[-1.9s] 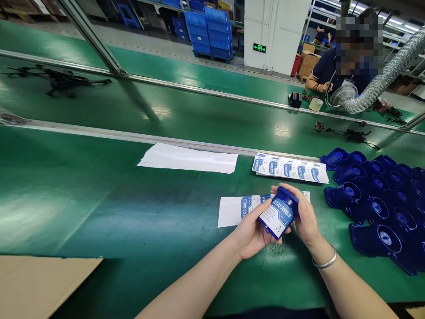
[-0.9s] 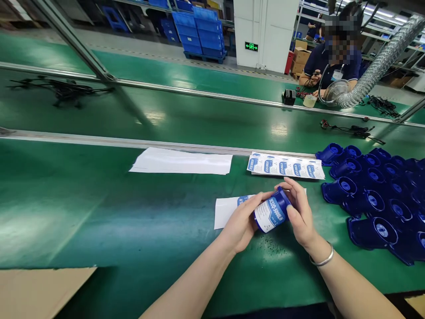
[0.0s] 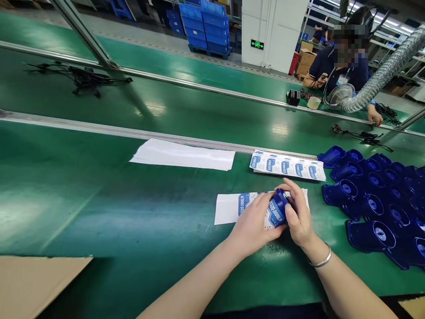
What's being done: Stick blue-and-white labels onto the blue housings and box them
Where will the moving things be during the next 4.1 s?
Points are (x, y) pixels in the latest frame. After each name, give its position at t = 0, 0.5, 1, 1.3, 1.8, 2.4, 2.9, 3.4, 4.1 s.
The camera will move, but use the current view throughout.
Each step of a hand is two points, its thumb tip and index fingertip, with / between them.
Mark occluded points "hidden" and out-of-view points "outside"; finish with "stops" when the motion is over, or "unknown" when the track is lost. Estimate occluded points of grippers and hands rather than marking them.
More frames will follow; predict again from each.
blue plastic housing: (278, 210) (270, 218) (275, 209) (276, 210) (275, 207) (282, 203) (199, 172) (176, 177) (146, 191)
left hand: (284, 226)/(279, 195) (274, 197)/(274, 202) (283, 214)/(279, 199) (286, 223)/(281, 198) (283, 215)/(278, 195) (283, 228)/(279, 187) (207, 168)/(182, 151) (187, 170)/(156, 158) (219, 175)/(207, 158)
right hand: (286, 206)/(285, 181) (284, 216)/(273, 196) (287, 206)/(275, 191) (285, 206)/(275, 191) (284, 198)/(275, 189) (298, 184)/(284, 180) (285, 191)/(282, 183) (272, 200)/(269, 192) (272, 197)/(269, 190)

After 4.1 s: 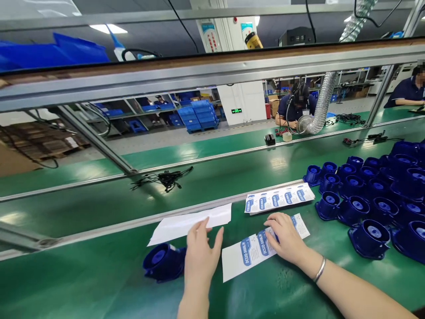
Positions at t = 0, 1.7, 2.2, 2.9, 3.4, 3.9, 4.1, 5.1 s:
blue plastic housing: (328, 206) (328, 206) (328, 206) (328, 206) (328, 206) (328, 206) (326, 203) (316, 190)
blue-and-white label: (250, 251) (250, 251) (250, 251) (250, 251) (250, 251) (254, 203) (314, 156) (333, 153)
right hand: (269, 232)/(265, 227) (271, 231)/(263, 229) (269, 232)/(262, 231) (264, 236)/(259, 224) (254, 243)/(254, 247) (269, 206)/(266, 201) (311, 178)/(320, 161) (314, 193)/(336, 164)

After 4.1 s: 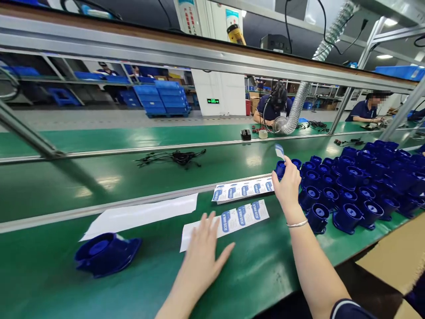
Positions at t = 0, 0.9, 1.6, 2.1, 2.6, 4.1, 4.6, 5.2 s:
blue plastic housing: (288, 194) (278, 180) (219, 218) (221, 215) (220, 215) (229, 219) stops
blue-and-white label: (280, 152) (294, 150) (238, 209) (239, 201) (235, 196) (240, 215) stops
left hand: (231, 243)/(222, 219) (268, 229)/(274, 224) (210, 211)/(221, 207) (219, 214)/(217, 201) (223, 216)/(217, 199) (227, 218)/(220, 204) (226, 219)/(221, 205) (231, 219)/(220, 203)
right hand: (276, 172)/(285, 157) (277, 184)/(296, 160) (241, 204)/(246, 202) (237, 201)/(241, 201) (229, 201)/(234, 196) (233, 218)/(241, 215) stops

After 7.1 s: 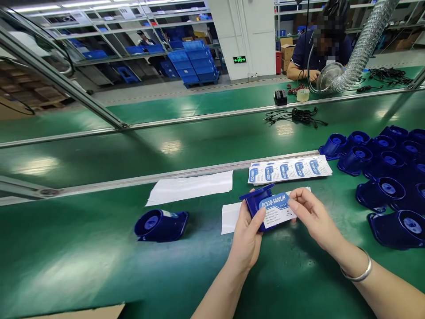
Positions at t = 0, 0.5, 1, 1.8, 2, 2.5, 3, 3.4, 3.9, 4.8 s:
blue plastic housing: (260, 207) (266, 209) (270, 211) (265, 209) (265, 208) (254, 205) (258, 205) (246, 200) (262, 208) (271, 212)
blue-and-white label: (276, 210) (278, 213) (275, 215) (270, 214) (271, 214) (260, 210) (264, 209) (251, 203) (267, 213) (278, 217)
left hand: (264, 205)/(255, 189) (265, 205)/(267, 194) (261, 206)/(272, 201) (255, 206)/(267, 199) (256, 207)/(265, 198) (246, 204)/(256, 196) (247, 204)/(258, 198) (238, 198)/(249, 192) (251, 204)/(263, 199) (266, 208)/(269, 195)
right hand: (288, 202)/(290, 205) (289, 208)/(298, 225) (287, 209)/(297, 225) (285, 209)/(290, 226) (287, 209)/(292, 225) (294, 203)/(296, 219) (279, 220)/(281, 221) (274, 232)/(287, 246) (281, 209)/(286, 221) (292, 213)/(299, 229)

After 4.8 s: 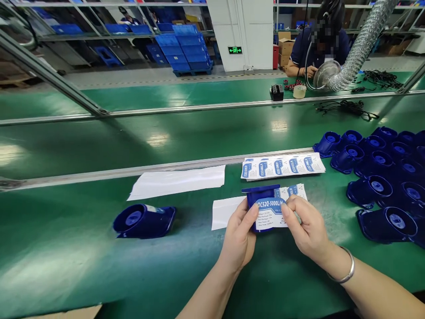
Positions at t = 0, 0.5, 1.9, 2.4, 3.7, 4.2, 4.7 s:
blue plastic housing: (263, 208) (263, 212) (273, 216) (270, 213) (267, 214) (260, 220) (258, 223)
blue-and-white label: (271, 214) (266, 218) (271, 215) (267, 215) (264, 217) (257, 226) (255, 232)
left hand: (258, 204)/(262, 192) (254, 208)/(264, 199) (270, 206)/(276, 202) (281, 226)/(274, 196) (279, 228)/(267, 200) (258, 203)/(267, 197) (265, 206)/(268, 200)
right hand: (285, 209)/(291, 226) (280, 209)/(286, 225) (287, 195)/(285, 180) (287, 199)/(285, 179) (286, 206)/(277, 187) (282, 214)/(274, 192) (274, 221)/(268, 198)

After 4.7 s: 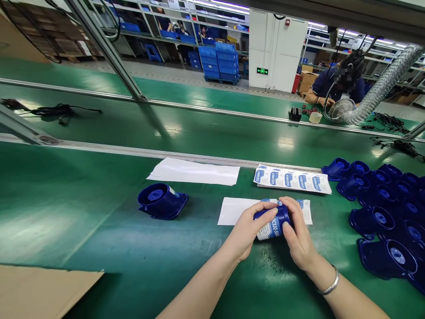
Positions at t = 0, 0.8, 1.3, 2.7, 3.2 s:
blue plastic housing: (273, 222) (275, 220) (277, 217) (170, 211) (179, 204)
blue-and-white label: (269, 229) (273, 227) (272, 220) (179, 200) (184, 198)
left hand: (279, 209)/(279, 206) (283, 217)/(277, 202) (284, 224)/(273, 198) (185, 198)/(165, 188) (253, 222)/(248, 197)
right hand: (284, 225)/(281, 203) (291, 217)/(284, 199) (291, 221)/(285, 201) (282, 207)/(280, 194) (265, 206)/(269, 207)

